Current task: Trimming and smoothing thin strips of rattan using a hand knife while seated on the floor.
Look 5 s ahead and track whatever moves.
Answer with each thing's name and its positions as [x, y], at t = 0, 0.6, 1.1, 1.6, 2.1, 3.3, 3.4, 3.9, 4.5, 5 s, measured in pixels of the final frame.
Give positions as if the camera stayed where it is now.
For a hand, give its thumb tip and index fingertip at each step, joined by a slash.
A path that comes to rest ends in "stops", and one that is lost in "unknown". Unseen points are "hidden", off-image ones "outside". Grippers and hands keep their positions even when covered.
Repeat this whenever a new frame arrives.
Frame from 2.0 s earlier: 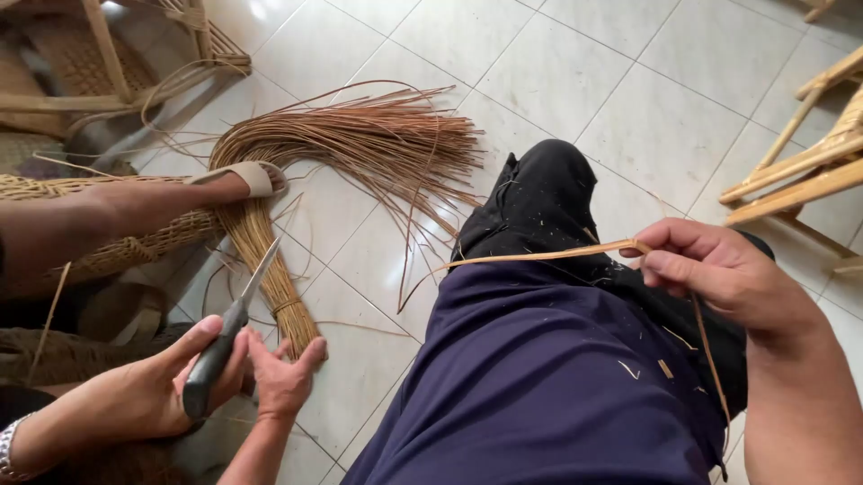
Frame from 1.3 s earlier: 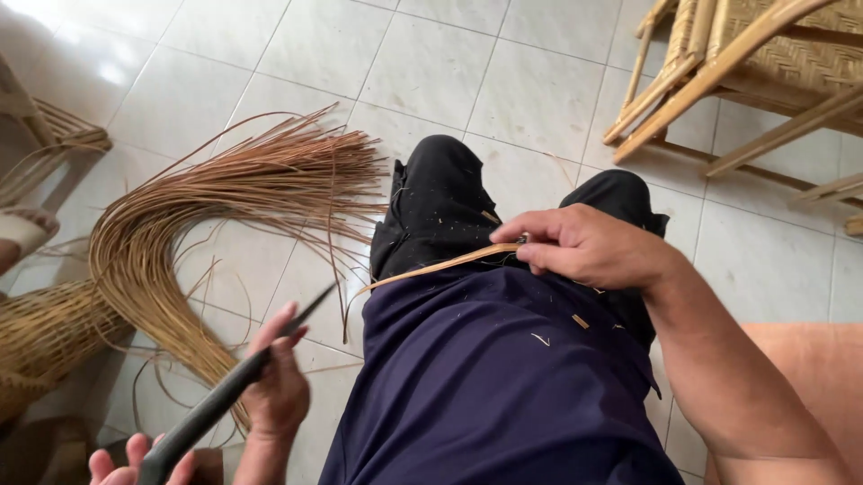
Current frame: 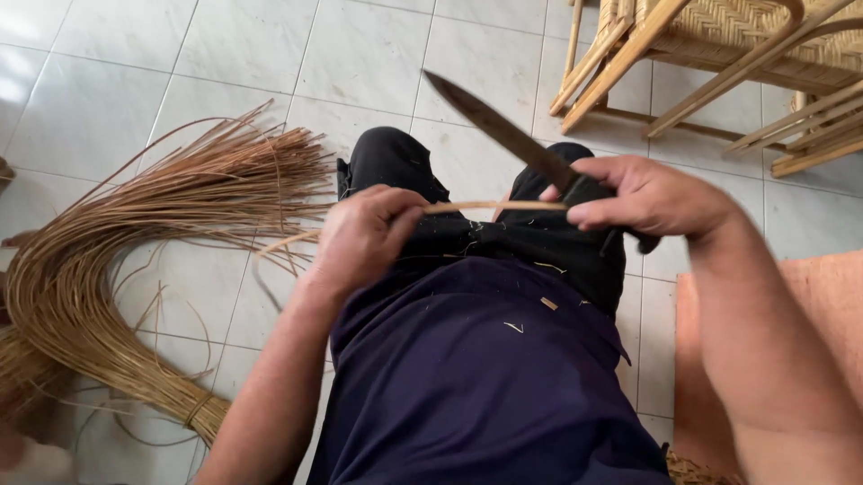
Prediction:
black-handled knife: [539, 158] [622, 197] [667, 116] [570, 158] [564, 163] stops
thin rattan strip: [465, 206] [492, 180] [552, 159] [537, 160] [528, 173] [548, 174] [549, 175] [545, 180] [539, 191] [539, 176]
left hand: [418, 213]/[421, 209] [480, 185]/[491, 178] [557, 162]/[567, 153] [536, 159]/[528, 163] [528, 178]/[516, 185] [549, 179]/[543, 183] [550, 179]/[542, 183] [547, 186]/[539, 188] [535, 200]/[530, 201] [538, 183]/[527, 185]
right hand: [580, 223]/[547, 201] [633, 200]/[613, 193] [647, 133]/[620, 127] [585, 191]/[585, 168] [586, 195]/[581, 168] [585, 199]/[583, 162] [586, 197]/[582, 160] [581, 191]/[573, 161] [581, 192]/[574, 160] [583, 202]/[585, 159]

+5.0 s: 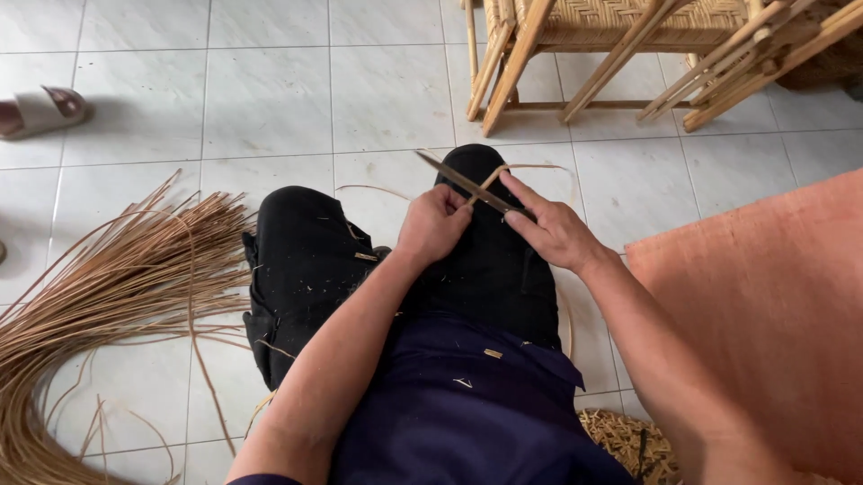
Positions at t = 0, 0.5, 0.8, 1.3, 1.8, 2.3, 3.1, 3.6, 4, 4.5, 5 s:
black-handled knife: [484, 195] [485, 200] [481, 201] [489, 196] [475, 190] [476, 206] [480, 204] [544, 208] [518, 274] [502, 312] [499, 396]
thin rattan strip: [469, 203] [475, 201] [469, 216] [452, 224] [478, 205] [477, 219] [470, 235] [447, 240] [378, 210] [417, 238] [453, 254]
left hand: [469, 211]/[460, 214] [474, 212]/[468, 213] [470, 227]/[463, 227] [450, 237]/[445, 235] [479, 213]/[469, 215] [476, 230]/[469, 230] [468, 246]/[463, 246] [442, 251]/[437, 250] [372, 225]/[372, 215] [409, 244]/[420, 233] [424, 272]/[440, 255]
right hand: [515, 222]/[506, 179] [511, 218]/[513, 185] [509, 219]/[511, 185] [515, 215]/[517, 177] [505, 206]/[509, 157] [504, 218]/[499, 174] [501, 220]/[489, 183] [549, 192]/[534, 177] [549, 309]/[545, 261] [539, 318]/[532, 295] [521, 257]/[508, 260]

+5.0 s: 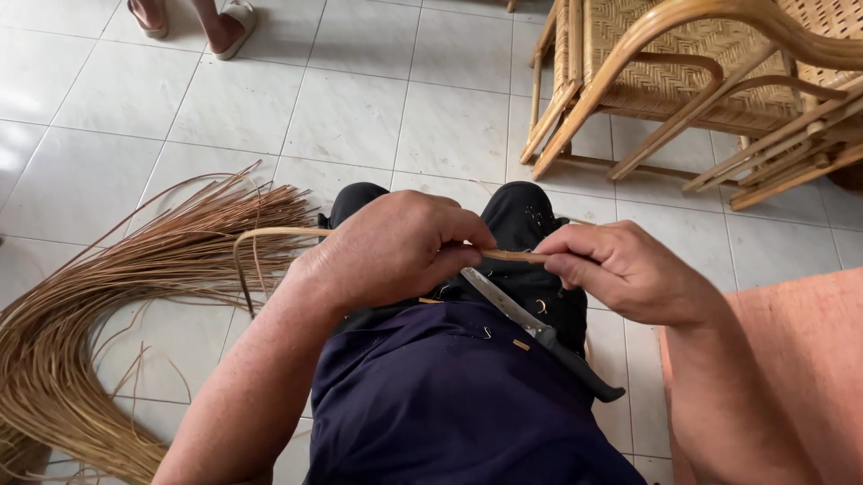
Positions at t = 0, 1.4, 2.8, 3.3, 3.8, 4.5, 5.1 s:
thin rattan strip: [492, 253] [502, 288] [497, 280] [500, 286] [495, 277] [499, 294] [502, 299]
left hand: [467, 261]/[482, 250] [485, 296]/[492, 287] [486, 287]/[485, 284] [486, 292]/[489, 284] [479, 287]/[482, 284] [486, 301]/[492, 295] [492, 307]/[494, 302]
right hand: [551, 268]/[538, 270] [522, 294]/[515, 317] [520, 291]/[514, 308] [524, 298]/[524, 315] [532, 278]/[545, 306] [516, 298]/[524, 326] [516, 309]/[523, 330]

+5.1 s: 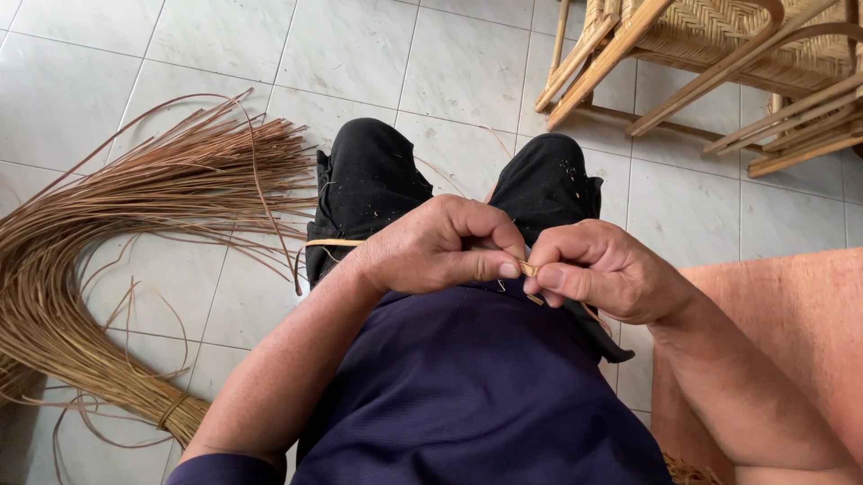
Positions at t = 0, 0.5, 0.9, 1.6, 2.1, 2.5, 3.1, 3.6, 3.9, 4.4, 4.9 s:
thin rattan strip: [523, 267] [523, 238] [528, 245] [470, 242] [491, 251] [495, 254] [505, 248] [502, 263] [501, 260] [495, 259] [490, 256]
left hand: [513, 274]/[515, 269] [514, 244]/[506, 231] [520, 258]/[517, 250] [397, 240]/[393, 232] [479, 254]/[477, 251] [486, 264]/[488, 256] [497, 261]/[497, 262] [495, 272]/[483, 267] [491, 276]/[479, 273] [488, 275]/[476, 276] [487, 279]/[474, 283]
right hand: [537, 277]/[541, 300] [540, 249]/[539, 274] [553, 253]/[557, 280] [579, 258]/[562, 269] [507, 256]/[500, 275] [509, 258]/[513, 281] [520, 249]/[533, 228] [496, 264]/[516, 268] [495, 267]/[523, 280] [490, 269]/[514, 276] [499, 272]/[508, 280]

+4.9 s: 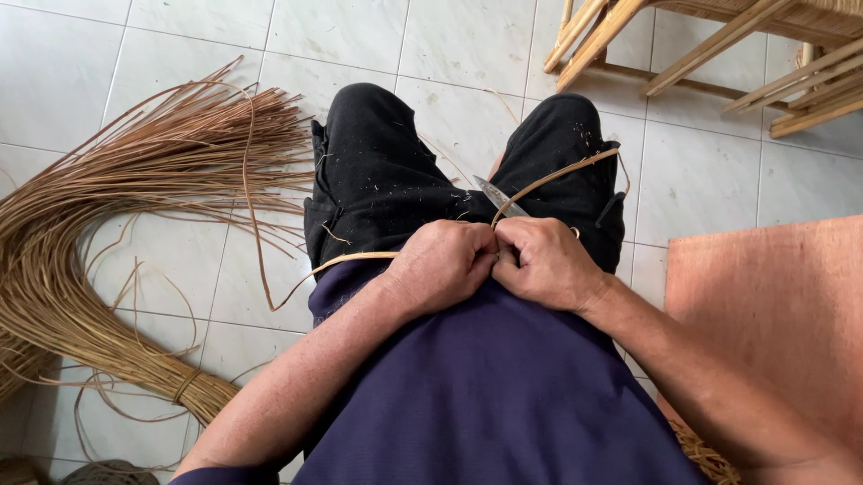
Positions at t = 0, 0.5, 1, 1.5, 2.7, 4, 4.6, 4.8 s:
thin rattan strip: [495, 236] [504, 246] [500, 245] [508, 251] [527, 221] [462, 163] [459, 190] [456, 189]
left hand: [492, 259]/[478, 263] [496, 263]/[485, 264] [495, 263]/[482, 263] [496, 265]/[496, 263] [515, 229]/[494, 245] [476, 236]/[461, 162] [439, 169]/[482, 152] [420, 157]/[476, 161]
right hand: [505, 252]/[514, 260] [502, 260]/[523, 262] [500, 253]/[509, 260] [519, 256]/[516, 267] [534, 220]/[542, 245] [508, 161]/[498, 195] [484, 177]/[478, 216] [488, 176]/[480, 212]

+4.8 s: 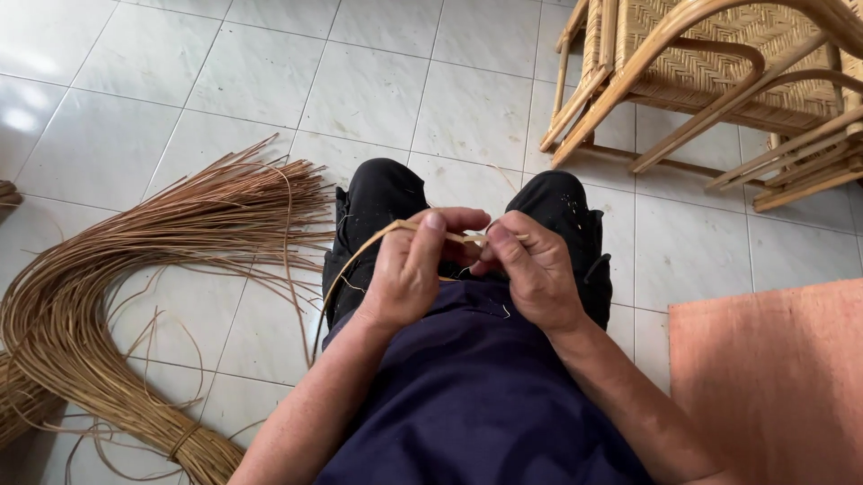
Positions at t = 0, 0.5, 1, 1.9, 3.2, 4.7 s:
black-handled knife: [544, 284] [544, 284] [544, 284] [544, 284] [574, 348] [536, 228]
thin rattan strip: [465, 238] [418, 222] [445, 228] [503, 246] [512, 242] [532, 230]
left hand: [435, 210]/[483, 215] [334, 181]/[389, 190] [375, 191]/[433, 195] [489, 264]/[493, 242] [515, 241]/[505, 243] [533, 239]/[516, 247]
right hand: [494, 228]/[486, 260] [545, 213]/[536, 251] [573, 174]/[578, 143] [540, 238]/[534, 236] [584, 363]/[571, 355] [555, 256]/[549, 238]

